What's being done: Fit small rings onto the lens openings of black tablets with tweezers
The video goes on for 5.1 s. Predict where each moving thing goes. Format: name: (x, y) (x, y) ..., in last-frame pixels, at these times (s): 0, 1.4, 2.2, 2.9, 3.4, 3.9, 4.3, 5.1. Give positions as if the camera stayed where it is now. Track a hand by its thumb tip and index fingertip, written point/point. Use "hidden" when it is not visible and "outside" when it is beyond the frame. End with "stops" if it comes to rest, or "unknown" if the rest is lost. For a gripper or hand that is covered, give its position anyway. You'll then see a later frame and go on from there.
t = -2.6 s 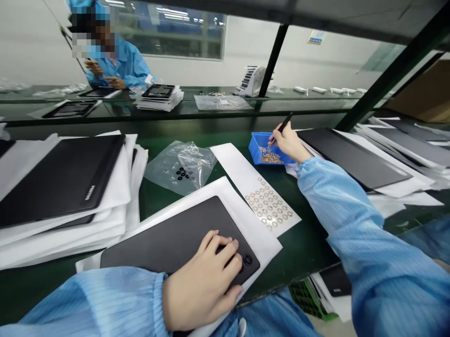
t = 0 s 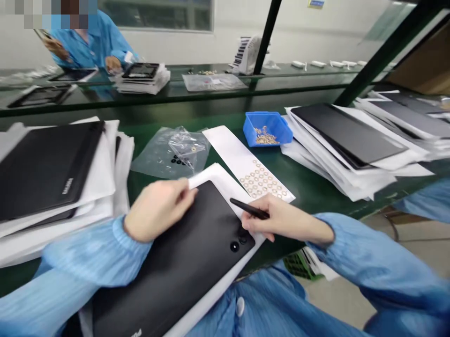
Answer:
black tweezers: (250, 209) (260, 207) (265, 198) (291, 204) (302, 190) (312, 177) (272, 159) (284, 202)
black tablet with white foam sheet: (176, 262) (177, 262) (188, 251) (196, 244) (113, 209) (49, 182) stops
black tablet with white foam sheet: hidden hidden hidden hidden (186, 254) (186, 254) (198, 245) (193, 243)
small black lens ring: (243, 231) (243, 241) (243, 241) (243, 241) (243, 241) hidden hidden hidden
left hand: (191, 193)/(178, 205) (196, 189)/(190, 187) (183, 187)/(186, 193) (184, 189)/(186, 194) unknown
right hand: (241, 223)/(246, 229) (251, 211)/(260, 213) (255, 196)/(258, 200) (264, 196)/(264, 205) unknown

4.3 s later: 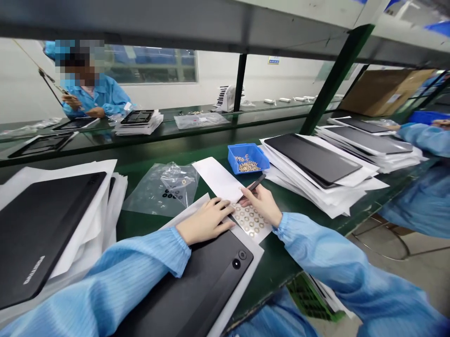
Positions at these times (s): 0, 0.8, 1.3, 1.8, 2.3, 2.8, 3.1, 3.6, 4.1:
black tweezers: (253, 185) (267, 227) (266, 225) (266, 226) (281, 240) (278, 245) (294, 212) (253, 137) (249, 131)
black tablet with white foam sheet: (190, 286) (186, 280) (180, 263) (181, 258) (185, 255) (187, 255) (184, 262) (169, 288) (157, 302)
small gold adhesive ring: hidden (244, 252) (244, 249) (244, 248) (244, 249) (243, 248) (255, 226) hidden hidden
left hand: (234, 223)/(235, 210) (225, 247)/(234, 238) (232, 275)/(244, 264) (229, 273)/(244, 263) (239, 267)/(245, 254) (236, 267)/(238, 250) (235, 269)/(238, 253) (231, 271)/(234, 254) (183, 212)/(184, 217)
right hand: (237, 186)/(245, 191) (256, 225)/(257, 234) (253, 224)/(256, 234) (253, 224)/(256, 234) (264, 240)/(263, 240) (257, 243)/(258, 247) (274, 212)/(274, 217) (243, 139)/(246, 140) (241, 140)/(244, 140)

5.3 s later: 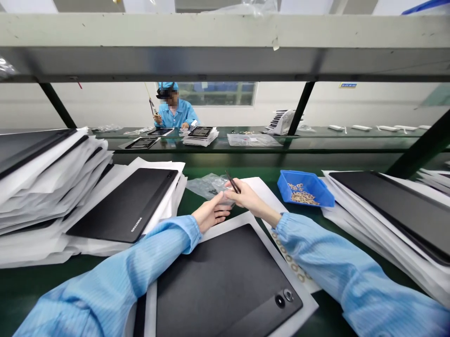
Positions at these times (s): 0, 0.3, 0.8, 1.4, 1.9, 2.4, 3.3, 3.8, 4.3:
black tweezers: (235, 185) (238, 186) (241, 186) (225, 196) (229, 193) (227, 197) (290, 253) (301, 273) (295, 276)
black tablet with white foam sheet: (221, 286) (221, 286) (221, 286) (221, 286) (221, 286) (221, 286) (239, 278) (243, 277) (244, 275)
clear plastic bag of black rings: (211, 187) (213, 189) (216, 191) (212, 188) (213, 188) (213, 187) (219, 196) stops
left hand: (223, 192)/(230, 205) (223, 197)/(225, 200) (223, 199)/(224, 202) (225, 201)/(226, 203) (225, 200)/(226, 203) (226, 202)/(226, 204) (240, 241)/(222, 245) (258, 269)/(240, 275) (258, 269)/(240, 276)
right hand: (225, 193)/(226, 189) (234, 194)/(237, 190) (242, 193)/(238, 186) (225, 202)/(223, 204) (232, 201)/(227, 201) (226, 202)/(226, 206) (280, 263)/(289, 275) (289, 285)/(299, 298) (291, 289)/(302, 301)

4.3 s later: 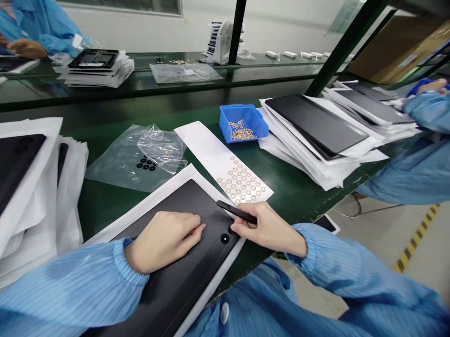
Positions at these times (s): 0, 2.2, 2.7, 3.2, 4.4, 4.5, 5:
black tweezers: (237, 212) hidden hidden (270, 186) (263, 138) (260, 153) (252, 219)
black tablet with white foam sheet: (169, 260) (164, 234) outside outside outside stops
black tablet with white foam sheet: hidden hidden (163, 270) (163, 270) (163, 270) (163, 270) (144, 262)
small gold adhesive ring: hidden hidden hidden hidden hidden (233, 174) (222, 248)
left hand: (202, 224)/(185, 239) (158, 212)/(150, 203) outside outside (231, 178)/(234, 168) (229, 176)/(232, 166) (205, 282)/(220, 266)

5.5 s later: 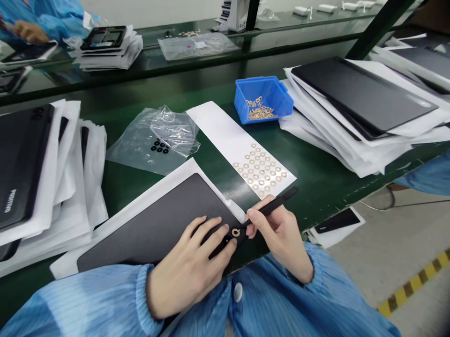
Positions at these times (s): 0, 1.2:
black tweezers: (270, 206) (277, 212)
left hand: (223, 255)/(235, 243) (226, 249)/(238, 232)

